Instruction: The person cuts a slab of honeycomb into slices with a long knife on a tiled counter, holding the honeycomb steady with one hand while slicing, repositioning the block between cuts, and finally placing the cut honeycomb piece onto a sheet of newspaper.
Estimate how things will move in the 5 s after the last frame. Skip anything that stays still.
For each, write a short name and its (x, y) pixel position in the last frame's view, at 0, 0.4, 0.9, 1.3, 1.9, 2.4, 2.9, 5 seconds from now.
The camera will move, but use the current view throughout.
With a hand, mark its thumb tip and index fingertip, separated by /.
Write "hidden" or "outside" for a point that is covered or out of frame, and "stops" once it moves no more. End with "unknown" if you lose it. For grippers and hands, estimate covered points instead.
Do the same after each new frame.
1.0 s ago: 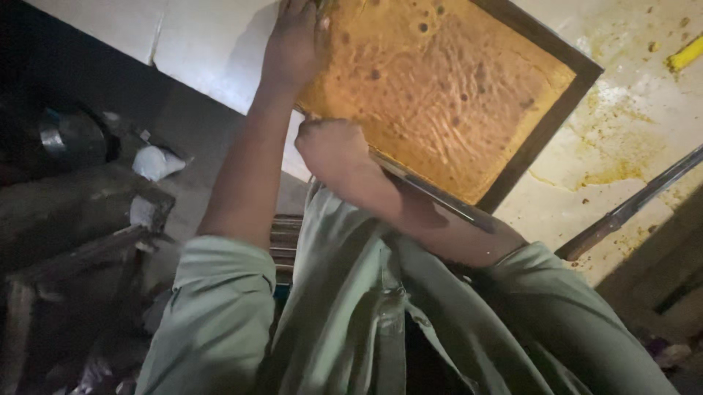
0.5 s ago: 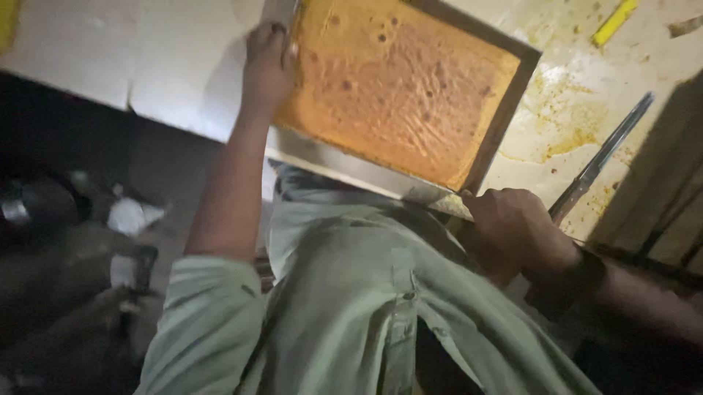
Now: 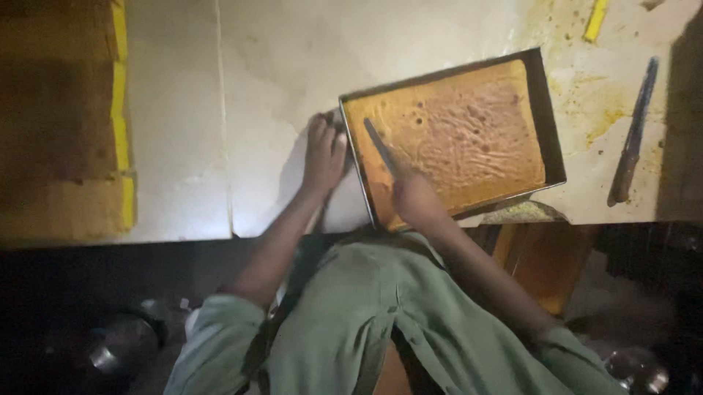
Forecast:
rectangular metal baking tray: (450, 137) (451, 133) (452, 143) (431, 148) (430, 127) (414, 122) (421, 121) outside
golden cake slab with newspaper lining: (445, 140) (439, 130) (444, 141) (438, 147) (451, 135) hidden hidden (421, 132)
slim dark-handled knife: (386, 157) (448, 145) (527, 131) (592, 119) (670, 116) stops
left hand: (346, 130)/(338, 118) (361, 94)/(351, 97) (363, 95)/(357, 93) (355, 87)/(348, 78) (338, 90)/(323, 106) (301, 184)/(290, 158) (313, 105)/(305, 90) (506, 234)/(500, 216)
right hand: (400, 187)/(389, 147) (360, 155)/(350, 128) (399, 251)/(392, 233) (601, 130)/(609, 107) (554, 102)/(558, 96) (538, 170)/(532, 153) (531, 132)/(524, 125) outside

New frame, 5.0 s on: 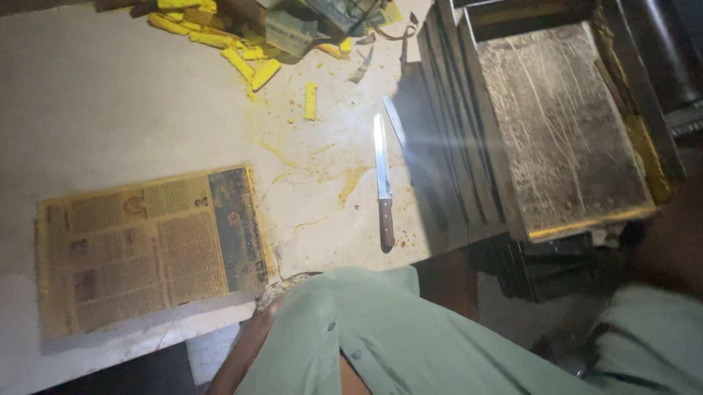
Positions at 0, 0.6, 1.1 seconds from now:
rectangular metal baking tray: (560, 121) (500, 26) hidden
left hand: (289, 314)/(293, 294) (250, 342)/(266, 336) (196, 349)/(206, 339)
right hand: (633, 93)/(673, 53) (489, 76)/(500, 35) (340, 183)/(346, 151)

